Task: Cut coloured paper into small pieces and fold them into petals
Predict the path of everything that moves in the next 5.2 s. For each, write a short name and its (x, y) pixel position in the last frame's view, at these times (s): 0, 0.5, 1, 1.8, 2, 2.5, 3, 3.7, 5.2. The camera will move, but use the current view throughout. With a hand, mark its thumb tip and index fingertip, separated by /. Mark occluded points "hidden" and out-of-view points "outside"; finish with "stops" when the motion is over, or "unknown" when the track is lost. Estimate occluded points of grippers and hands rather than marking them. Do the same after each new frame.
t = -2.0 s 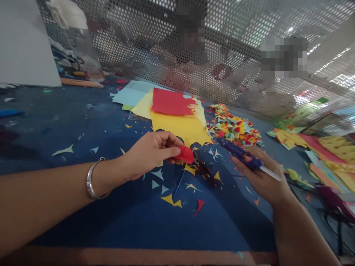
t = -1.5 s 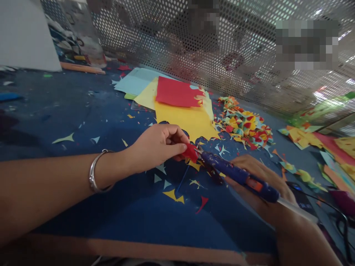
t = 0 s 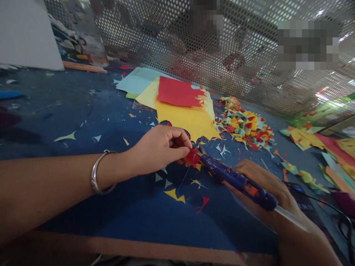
small red paper petal: (192, 157) (193, 154) (196, 156) (203, 167) (200, 162) (204, 171) (202, 161) (207, 165) hidden
blue hot glue gun: (239, 182) (244, 170) (240, 157) hidden hidden hidden hidden hidden (243, 173)
left hand: (191, 152)/(190, 152) (191, 148)/(189, 149) (192, 152)/(190, 152) (200, 164)/(199, 162) (199, 158)/(194, 157) (208, 175)/(203, 169) (199, 159)/(190, 157) (205, 169)/(198, 167) (185, 154)/(180, 140)
right hand: (231, 181)/(232, 185) (236, 175)/(238, 175) (243, 164)/(240, 151) (221, 163)/(219, 167) (219, 166)/(216, 167) (215, 170)/(212, 170) (218, 169)/(215, 169) (210, 173)/(212, 178) (249, 161)/(245, 157)

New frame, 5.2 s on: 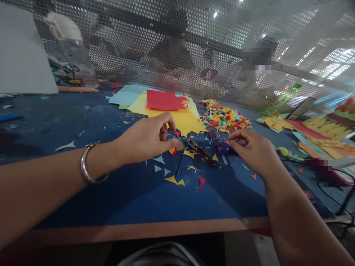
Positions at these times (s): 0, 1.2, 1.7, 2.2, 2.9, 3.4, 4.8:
dark thread snips: (201, 153) (201, 153) (198, 151) (194, 147) (203, 129) (197, 142) (196, 142)
pale yellow paper square: hidden hidden (152, 147) (151, 147) (164, 127) (181, 157) (177, 140)
left hand: (177, 142)/(172, 133) (172, 135)/(174, 129) (166, 125)/(168, 125) (160, 144)/(156, 137) (167, 127)/(165, 115) (184, 154)/(172, 148) (187, 140)/(185, 144)
right hand: (232, 143)/(230, 141) (233, 146)/(232, 142) (200, 147)/(202, 147) (200, 152)/(203, 155) (205, 140)/(212, 139) (186, 146)/(190, 151) (197, 145)/(211, 159)

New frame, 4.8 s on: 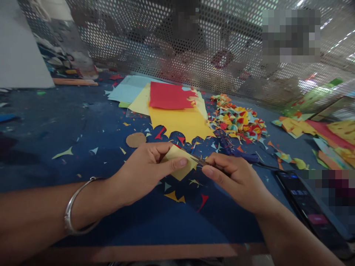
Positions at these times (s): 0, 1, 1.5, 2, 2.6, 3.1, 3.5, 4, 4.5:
pale yellow paper square: (180, 163) (180, 163) (180, 164) (181, 166) (183, 171) (183, 175) (184, 177) (184, 178) (185, 182)
left hand: (191, 161)/(188, 165) (191, 161)/(186, 167) (192, 161)/(190, 165) (192, 164)/(190, 167) (193, 167)/(192, 171) (195, 171)/(195, 174) (192, 169)/(194, 182) (194, 170)/(196, 182) (197, 173)/(197, 184)
right hand: (202, 166)/(216, 180) (202, 167)/(218, 181) (201, 167)/(215, 182) (201, 168)/(214, 183) (200, 168)/(214, 183) (200, 170)/(213, 185) (200, 170)/(212, 185) (199, 170)/(212, 184) (200, 172)/(213, 187)

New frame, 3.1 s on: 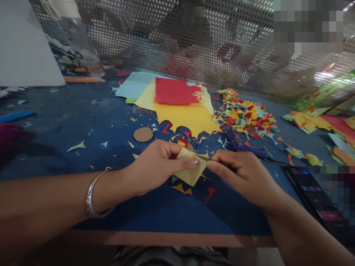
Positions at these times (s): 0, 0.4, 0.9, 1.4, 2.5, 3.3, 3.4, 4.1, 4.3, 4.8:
dark thread snips: (205, 158) (206, 158) (205, 159) (205, 159) (205, 163) (200, 165) (212, 162) (214, 147) (210, 151) (209, 158)
pale yellow paper square: (190, 167) (192, 168) (192, 170) (194, 174) (197, 185) (188, 194) (165, 177) (140, 162) stops
thin pale yellow paper strip: hidden hidden hidden hidden hidden hidden (195, 165) (195, 165) (195, 163) (197, 156)
left hand: (203, 163)/(202, 166) (200, 161)/(201, 174) (201, 163)/(204, 174) (204, 165)/(205, 176) (208, 175)/(204, 188) (204, 180)/(193, 188) (183, 175)/(168, 179) (190, 169)/(190, 165) (189, 164)/(188, 166) (190, 132)/(185, 128)
right hand: (208, 163)/(221, 178) (207, 162)/(219, 177) (206, 163)/(219, 177) (207, 165)/(221, 180) (203, 169)/(219, 182) (204, 168)/(220, 180) (210, 161)/(226, 174) (207, 151)/(224, 161) (203, 154)/(218, 162) (201, 159)/(215, 166)

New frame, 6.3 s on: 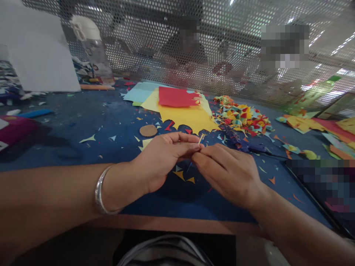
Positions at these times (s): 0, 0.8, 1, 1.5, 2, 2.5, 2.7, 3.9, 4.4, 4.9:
thin pale yellow paper strip: (200, 140) (202, 146) (202, 147) (201, 150) (202, 146) (201, 143) (201, 145) (202, 151) (202, 151) (202, 142)
left hand: (204, 146)/(200, 143) (211, 152)/(205, 152) (211, 151)/(205, 151) (206, 149)/(200, 151) (202, 143)/(198, 144) (204, 147)/(199, 146) (204, 148)/(200, 150) (208, 151)/(203, 158) (208, 157)/(202, 163) (204, 147)/(198, 143)
right hand: (201, 162)/(192, 159) (206, 148)/(205, 149) (206, 146)/(205, 148) (205, 147)/(208, 147) (210, 140)/(211, 142) (206, 146)/(207, 149) (206, 148)/(207, 150) (205, 150)/(209, 151) (206, 149)/(211, 149) (207, 146)/(209, 146)

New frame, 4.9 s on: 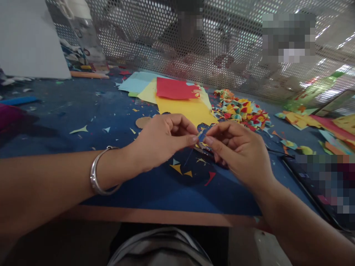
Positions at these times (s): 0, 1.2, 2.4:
thin pale yellow paper strip: (200, 135) (193, 129) (180, 110)
left hand: (202, 139)/(196, 136) (195, 126)/(191, 122) (184, 111)/(179, 110)
right hand: (205, 138)/(208, 138) (209, 148)/(206, 148) (197, 144)/(192, 144)

